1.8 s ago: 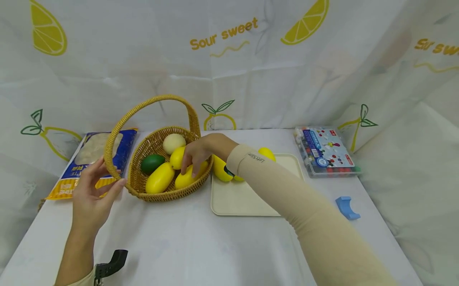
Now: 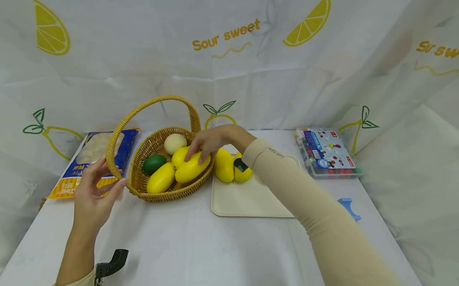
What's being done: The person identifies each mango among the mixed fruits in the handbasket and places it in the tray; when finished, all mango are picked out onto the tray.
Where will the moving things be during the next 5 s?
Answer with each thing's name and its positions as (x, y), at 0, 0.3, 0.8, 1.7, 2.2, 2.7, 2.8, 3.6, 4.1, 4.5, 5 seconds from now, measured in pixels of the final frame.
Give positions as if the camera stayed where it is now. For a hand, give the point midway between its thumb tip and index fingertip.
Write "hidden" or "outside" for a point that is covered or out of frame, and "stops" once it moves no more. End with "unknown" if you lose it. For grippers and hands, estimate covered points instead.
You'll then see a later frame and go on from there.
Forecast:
yellow mango: (192, 168) (195, 162) (211, 148) (285, 143) (295, 155) (289, 164) stops
right hand: (197, 162) (201, 157) (219, 142) (295, 138) (300, 154) (295, 163) (296, 164) (291, 166) (292, 166) (292, 162) (287, 147)

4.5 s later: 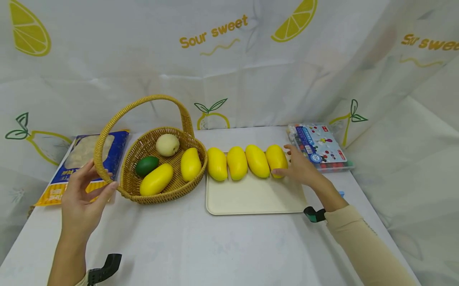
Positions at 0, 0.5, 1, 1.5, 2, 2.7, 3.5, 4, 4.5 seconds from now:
right hand: (284, 158) (279, 143) (248, 136) (217, 142) (192, 145) (177, 150) (181, 162) (181, 164) (183, 174)

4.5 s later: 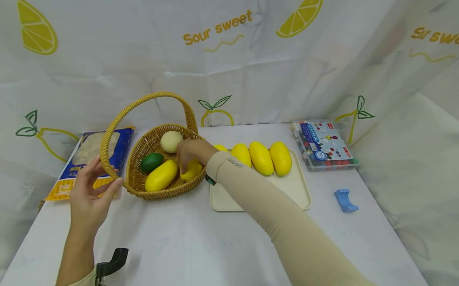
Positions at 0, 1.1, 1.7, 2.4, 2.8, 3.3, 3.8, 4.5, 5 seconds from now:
yellow mango: (190, 168) (185, 163) (181, 153) (192, 135) (218, 132) (243, 155) (240, 186) (236, 194) (235, 193)
right hand: (187, 171) (180, 164) (176, 154) (190, 134) (219, 133) (245, 155) (241, 187) (235, 200) (234, 198)

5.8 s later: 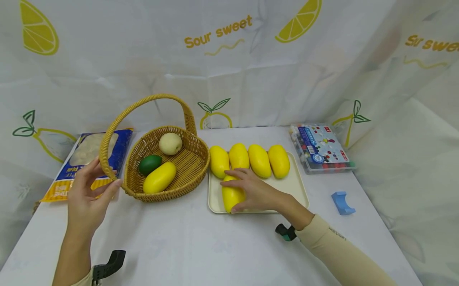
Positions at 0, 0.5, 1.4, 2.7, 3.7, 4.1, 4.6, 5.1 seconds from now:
right hand: (231, 199) (231, 195) (199, 166) (159, 165) (154, 178) (158, 181) (161, 181) (163, 180)

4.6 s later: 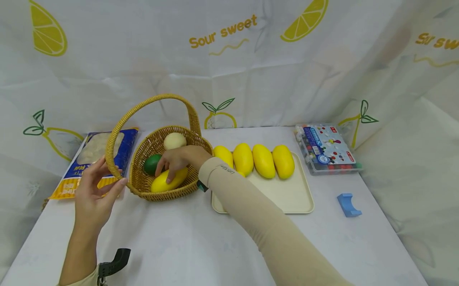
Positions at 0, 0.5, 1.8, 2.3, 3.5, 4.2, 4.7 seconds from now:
yellow mango: (169, 180) (172, 179) (183, 153) (206, 143) (270, 154) (271, 179) (266, 190)
right hand: (165, 180) (167, 180) (180, 149) (204, 138) (270, 146) (273, 172) (267, 184)

